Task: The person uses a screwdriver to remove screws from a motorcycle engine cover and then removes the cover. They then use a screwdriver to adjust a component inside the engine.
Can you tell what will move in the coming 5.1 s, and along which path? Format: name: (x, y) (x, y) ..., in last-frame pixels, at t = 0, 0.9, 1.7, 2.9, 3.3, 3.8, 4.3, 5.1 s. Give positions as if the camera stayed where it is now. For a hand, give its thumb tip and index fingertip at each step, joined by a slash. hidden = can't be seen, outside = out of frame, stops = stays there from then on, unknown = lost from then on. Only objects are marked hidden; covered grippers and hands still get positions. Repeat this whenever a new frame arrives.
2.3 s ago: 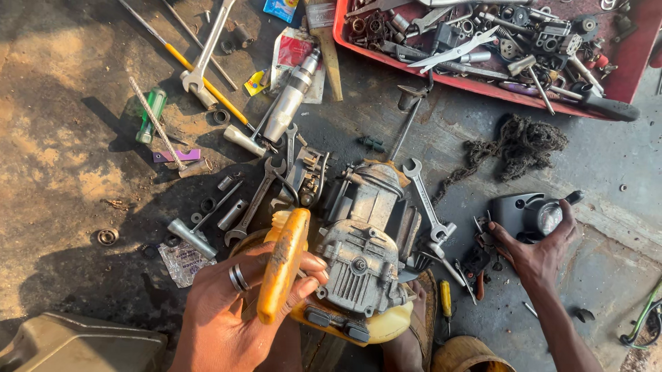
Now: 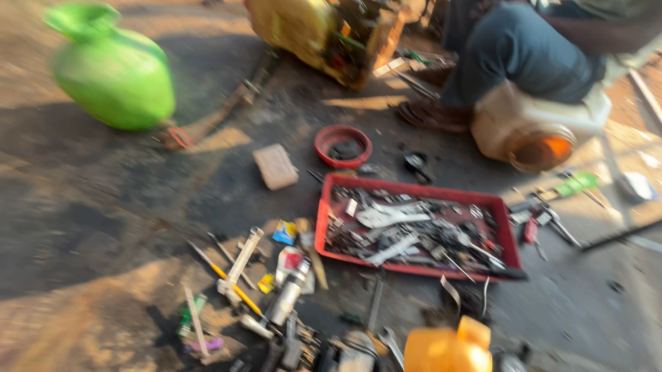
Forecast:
small metal engine: (346, 356) (346, 356) (346, 356) outside outside outside outside outside
yellow plastic fuel tank: (450, 349) outside outside outside stops
left hand: (292, 363)/(274, 342) (294, 359)/(291, 341) (317, 351)/(293, 329) (313, 361)/(287, 342) outside/(302, 366) outside/(298, 363) outside outside
right hand: (417, 331)/(422, 327) outside outside outside outside outside outside outside

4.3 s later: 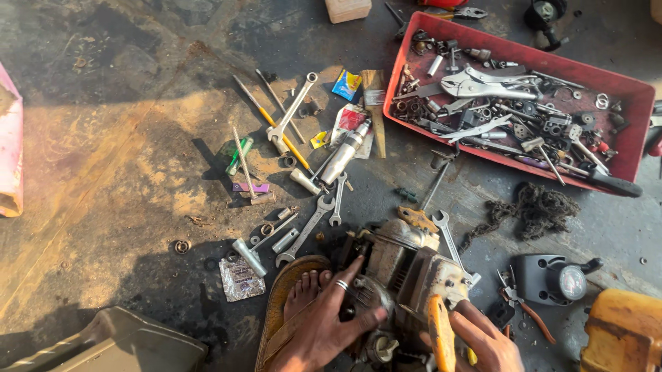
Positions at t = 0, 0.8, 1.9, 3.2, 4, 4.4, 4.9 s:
small metal engine: (398, 289) (374, 282) (364, 283) stops
yellow T-handle screwdriver: (441, 333) (371, 316) (479, 361) (458, 329) (431, 362) (414, 359) outside
black plastic engine cover: (422, 295) hidden (373, 304) (372, 305) (377, 306) stops
left hand: (380, 313)/(357, 259) (360, 339)/(325, 265) (339, 331)/(307, 260) (342, 322)/(326, 259) (342, 307)/(321, 261) stops
right hand: (435, 340)/(443, 311) (397, 324)/(385, 294) (496, 371)/(450, 346) (476, 349)/(436, 317) (423, 364)/(440, 344) (401, 359)/(401, 351) (400, 360)/(419, 371)

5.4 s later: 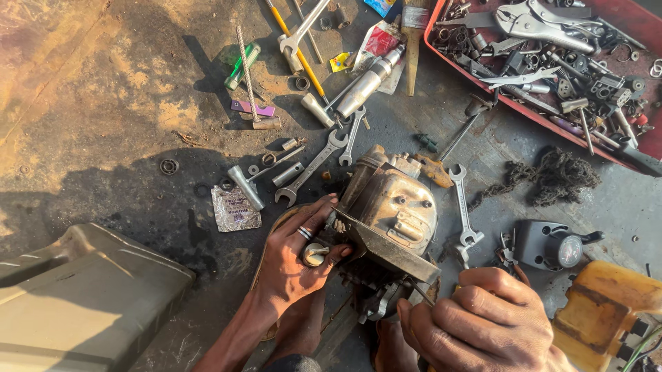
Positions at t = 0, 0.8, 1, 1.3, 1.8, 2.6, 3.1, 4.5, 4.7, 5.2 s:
yellow T-handle screwdriver: (440, 315) (455, 350) (456, 346) (472, 327) (452, 339) (467, 342) (461, 341) (455, 329) (465, 350) (468, 337)
black plastic engine cover: (385, 250) (391, 243) (392, 242) (394, 235) stops
left hand: (351, 249)/(337, 200) (359, 236)/(347, 191) (357, 234)/(344, 191) (356, 240)/(353, 202) (429, 327)/(449, 316) (405, 317)/(445, 319) (408, 322)/(443, 319) (424, 321)/(437, 314) (427, 322)/(438, 317) (438, 322)/(443, 316)
right hand: (413, 301)/(416, 318) (495, 338)/(471, 282) (466, 339)/(461, 282) (434, 353)/(427, 348) (489, 369)/(469, 308) outside/(464, 306) (472, 370)/(456, 338) (484, 368)/(477, 309) outside/(469, 317) outside/(467, 321)

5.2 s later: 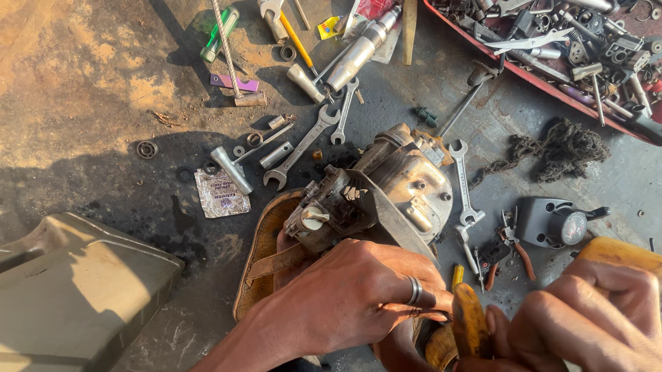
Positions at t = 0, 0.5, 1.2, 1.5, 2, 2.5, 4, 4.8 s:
yellow T-handle screwdriver: (471, 325) (463, 331) (459, 327) (456, 322) (458, 341) (477, 334) (474, 339) (465, 281)
black plastic engine cover: (391, 219) (391, 219) (391, 219) (391, 219) (391, 219) (391, 219) (371, 188) (392, 222)
left hand: (439, 311)/(443, 304) (433, 315)/(442, 299) (389, 313)/(450, 304) (432, 312)/(438, 287) (422, 311)/(438, 299) (428, 313)/(442, 297) (397, 275)/(428, 254) (375, 265)/(435, 238)
right hand: (482, 359)/(469, 307) (495, 361)/(477, 317) (486, 347)/(521, 337) (505, 362)/(514, 335) (502, 348)/(490, 309) (526, 369)/(496, 332) (493, 355)/(480, 308) (423, 287)/(437, 255)

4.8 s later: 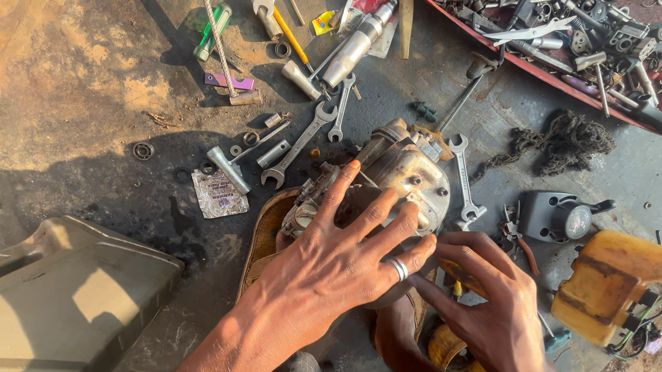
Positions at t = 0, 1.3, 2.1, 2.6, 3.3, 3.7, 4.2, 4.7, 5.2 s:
yellow T-handle screwdriver: (465, 277) (509, 288) (600, 271) (558, 192) (438, 188) (440, 188) (442, 190) (472, 197) (495, 203)
black plastic engine cover: (388, 219) (507, 235) stops
left hand: (373, 262)/(434, 234) (326, 256)/(319, 166) (428, 266)/(433, 145) (431, 250)/(409, 135) (433, 243)/(403, 131) (425, 224)/(403, 134) (430, 236)/(405, 135) (430, 246)/(409, 135) (449, 221)/(457, 160)
right hand: (423, 284)/(436, 251) (494, 264)/(494, 265) (585, 260)/(594, 235) (537, 181)/(556, 153) (462, 189)/(452, 144) (416, 179)/(431, 188) (418, 235)/(436, 245) (504, 286)/(544, 261) (514, 241)/(509, 176)

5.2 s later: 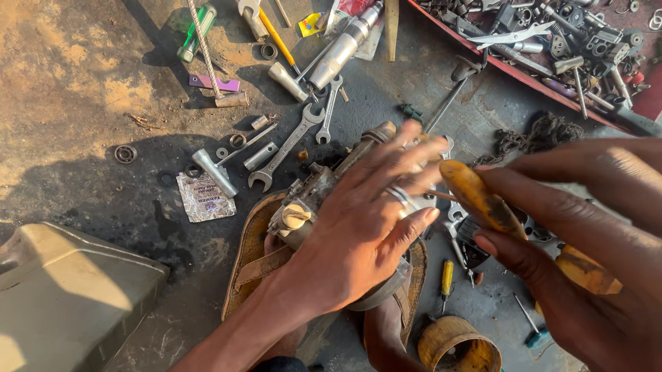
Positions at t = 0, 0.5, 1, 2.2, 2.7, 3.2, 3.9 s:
yellow T-handle screwdriver: (479, 202) (454, 202) (458, 194) (454, 203) (456, 211) (458, 221) (457, 186)
left hand: (435, 221)/(441, 160) (392, 220)/(449, 175) (405, 205)/(443, 183) (395, 200)/(423, 193) (408, 203)/(433, 186) (411, 205)/(421, 192) (421, 198)/(440, 184)
right hand: (497, 239)/(491, 175) (516, 236)/(439, 180) (464, 237)/(494, 144) (476, 250)/(446, 202) (498, 254)/(456, 217) (489, 264)/(452, 231) (460, 226)/(450, 156)

